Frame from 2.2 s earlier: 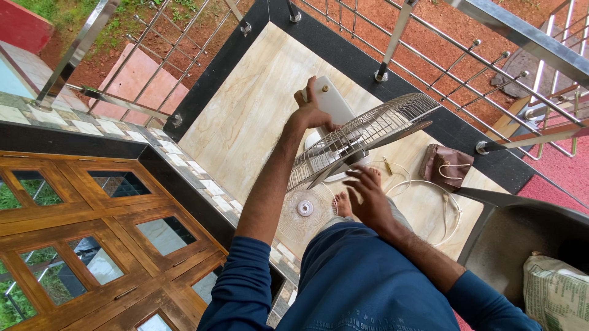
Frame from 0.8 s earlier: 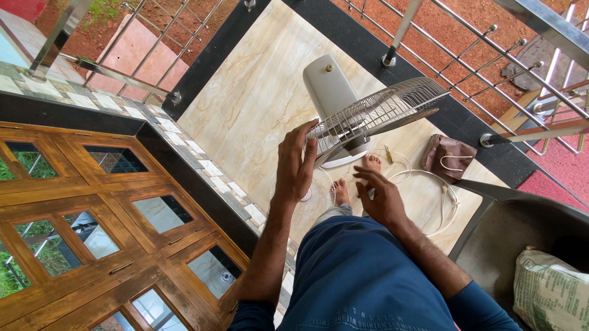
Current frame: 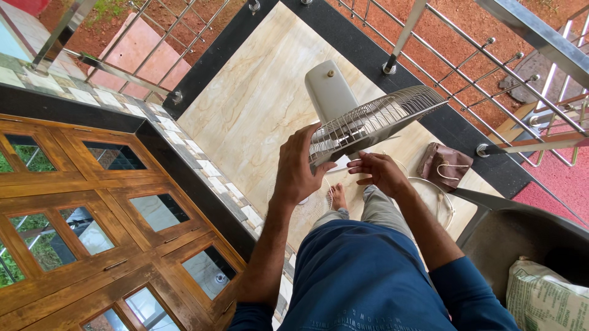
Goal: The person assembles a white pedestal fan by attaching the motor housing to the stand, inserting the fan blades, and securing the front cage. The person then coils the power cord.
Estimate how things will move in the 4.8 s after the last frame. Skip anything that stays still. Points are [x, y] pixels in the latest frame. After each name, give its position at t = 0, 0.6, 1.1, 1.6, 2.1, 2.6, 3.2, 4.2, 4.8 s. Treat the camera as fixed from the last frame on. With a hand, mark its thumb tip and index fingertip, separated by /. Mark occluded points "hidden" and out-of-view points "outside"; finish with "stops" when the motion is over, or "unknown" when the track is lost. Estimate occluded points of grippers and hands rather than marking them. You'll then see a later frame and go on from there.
left hand: [338, 164]/[317, 124] [345, 174]/[338, 159] [352, 154]/[354, 147] [358, 156]/[359, 148] [360, 153]/[358, 145] [361, 153]/[355, 146] [364, 149]/[361, 140] [360, 159]/[359, 149] [361, 156]/[359, 148]
right hand: [366, 154]/[356, 155] [360, 154]/[354, 160] [364, 155]/[355, 160] [360, 159]/[361, 166] [358, 159]/[352, 163] [358, 158]/[353, 162] [355, 159]/[359, 157] [363, 161]/[359, 166] [356, 157]/[362, 154]

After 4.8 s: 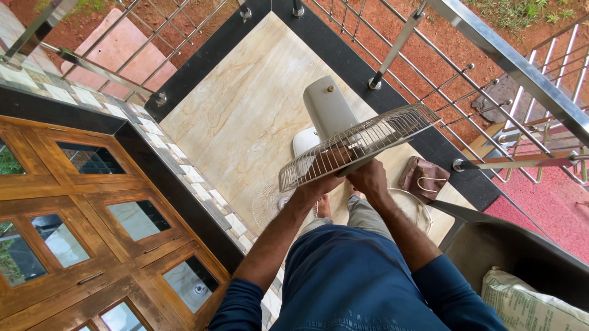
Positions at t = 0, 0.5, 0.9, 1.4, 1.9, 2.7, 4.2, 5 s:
left hand: [349, 166]/[348, 159] [353, 167]/[347, 160] [346, 169]/[342, 162] [341, 177]/[344, 167] [341, 178]/[338, 163] [336, 166]/[335, 167] [331, 172]/[332, 161] [329, 170]/[331, 164]
right hand: [344, 167]/[350, 164] [357, 167]/[345, 171] [352, 169]/[349, 173] [355, 171]/[355, 178] [358, 174]/[356, 181] [351, 170]/[342, 173] [342, 171]/[343, 175] [345, 174]/[346, 177]

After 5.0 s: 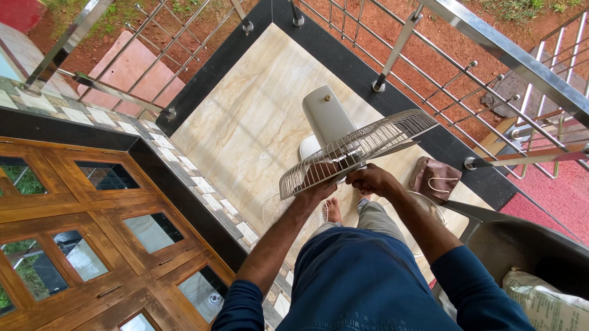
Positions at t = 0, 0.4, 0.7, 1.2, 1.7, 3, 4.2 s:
left hand: [334, 175]/[336, 169] [334, 176]/[335, 172] [333, 174]/[337, 165] [332, 173]/[337, 160] [325, 189]/[321, 167] [300, 189]/[303, 171] [282, 194]/[296, 170]
right hand: [349, 179]/[351, 181] [347, 177]/[351, 181] [345, 179]/[352, 182] [348, 175]/[345, 178] [342, 178]/[348, 180] [369, 161]/[348, 173] [359, 184]/[369, 169]

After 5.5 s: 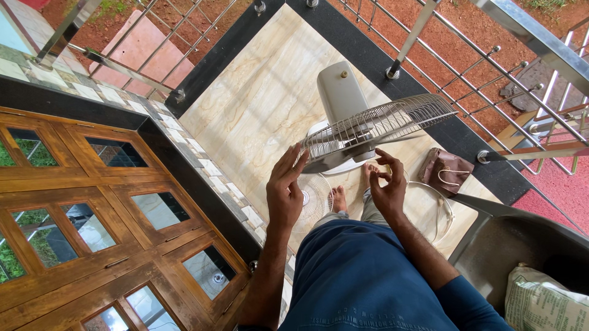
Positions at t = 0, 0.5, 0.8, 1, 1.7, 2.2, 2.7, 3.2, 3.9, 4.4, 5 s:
left hand: [290, 178]/[306, 151] [292, 176]/[307, 151] [294, 176]/[309, 152] [300, 179]/[309, 160] [370, 152]/[373, 140] [374, 153]/[375, 151] [357, 156]/[359, 146] [353, 161]/[349, 147] [351, 161]/[354, 146] [350, 164]/[353, 147] [351, 167]/[354, 152]
right hand: [372, 170]/[378, 154] [372, 166]/[378, 152] [367, 170]/[367, 159] [366, 172]/[365, 161] [374, 156]/[363, 162] [364, 159]/[353, 164] [355, 165]/[350, 170] [357, 164]/[350, 169] [357, 164]/[354, 171] [354, 169]/[351, 172] [354, 170]/[350, 174]

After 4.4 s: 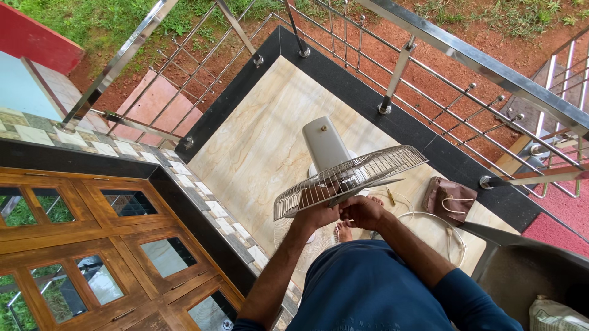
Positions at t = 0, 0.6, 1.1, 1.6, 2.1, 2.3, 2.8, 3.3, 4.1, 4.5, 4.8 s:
left hand: [336, 201]/[339, 185] [338, 205]/[339, 190] [339, 203]/[339, 189] [346, 207]/[337, 196] [339, 206]/[336, 199] [337, 205]/[336, 201] [348, 198]/[345, 188] [348, 200]/[343, 182] [348, 199]/[345, 195] [347, 204]/[345, 192] [349, 196]/[348, 188]
right hand: [343, 204]/[340, 207] [343, 206]/[340, 210] [346, 206]/[348, 208] [346, 208]/[346, 209] [347, 208]/[355, 210] [346, 207]/[351, 211] [347, 204]/[356, 209] stops

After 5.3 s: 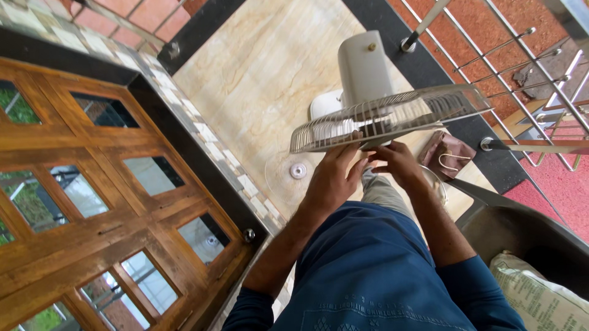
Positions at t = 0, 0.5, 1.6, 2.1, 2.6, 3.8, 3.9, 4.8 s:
white pedestal fan with wire rear cage: [370, 103] [387, 85] stops
grey fan blade propeller: [376, 136] [389, 124] [389, 118] [397, 117] [402, 110] [402, 107] stops
white blade lock cap: hidden [387, 138] [394, 138] [408, 147] [415, 142] stops
left hand: [365, 160]/[360, 133] [315, 187]/[312, 186] [326, 211]/[320, 212] [333, 215]/[329, 213] [332, 223]/[328, 221] [333, 225]/[330, 222] [333, 225]/[330, 222] [325, 227]/[323, 224]
right hand: [375, 146]/[370, 146] [381, 142]/[403, 126] [417, 141]/[395, 134] [419, 133]/[401, 128] [417, 132]/[404, 125] [405, 149]/[409, 124] [406, 149]/[411, 123] [398, 161]/[393, 146]

